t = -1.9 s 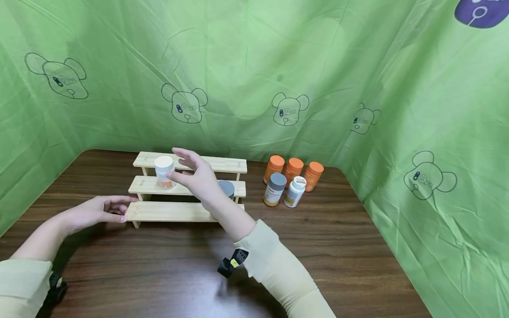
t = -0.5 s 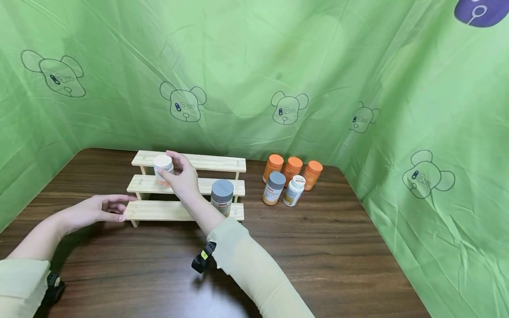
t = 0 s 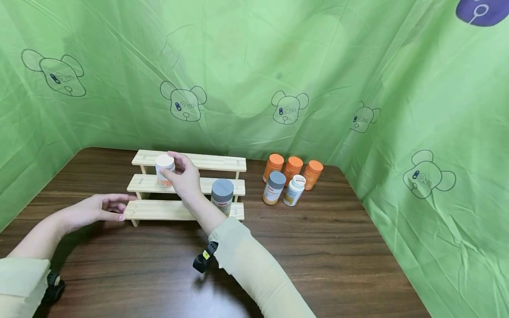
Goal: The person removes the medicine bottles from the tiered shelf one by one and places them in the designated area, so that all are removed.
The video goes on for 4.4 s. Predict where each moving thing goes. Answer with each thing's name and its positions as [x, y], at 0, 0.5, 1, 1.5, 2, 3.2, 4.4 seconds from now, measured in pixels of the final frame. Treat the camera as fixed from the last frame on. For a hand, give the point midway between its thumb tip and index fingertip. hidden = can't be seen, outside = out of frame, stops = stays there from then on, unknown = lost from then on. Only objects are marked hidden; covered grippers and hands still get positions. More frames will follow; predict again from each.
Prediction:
small white bottle with orange label: [165, 170] [164, 171] [161, 169] [168, 162] [183, 158] [232, 153] [285, 157]
right hand: [160, 161] [158, 161] [154, 158] [161, 150] [178, 144] [232, 140] [289, 147]

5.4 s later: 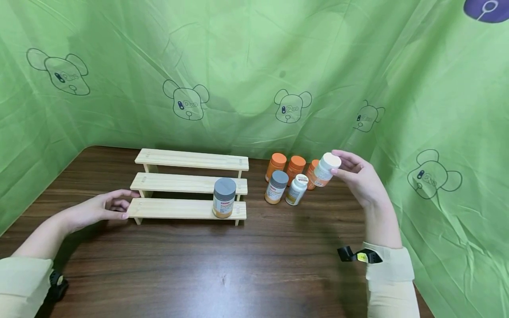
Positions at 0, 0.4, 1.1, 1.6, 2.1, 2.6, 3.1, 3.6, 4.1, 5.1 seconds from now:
small white bottle with orange label: [326, 169] [330, 177] [322, 189] [316, 192] stops
right hand: [332, 162] [337, 170] [327, 183] [323, 187] [321, 189] [321, 189] [324, 183] [320, 175] [307, 169] [250, 175]

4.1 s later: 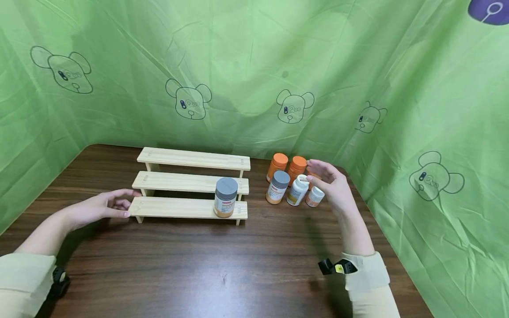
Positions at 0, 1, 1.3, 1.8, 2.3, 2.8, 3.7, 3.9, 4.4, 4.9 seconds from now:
wide gray-capped medicine bottle: [225, 197] [225, 197] [225, 197] [225, 197] [225, 197] [226, 198] [250, 201] [258, 202] [274, 204] [279, 207]
right hand: [309, 169] [252, 175] [238, 179] [224, 186] [221, 189] [223, 189] [248, 192] [257, 193] [274, 197] [280, 200]

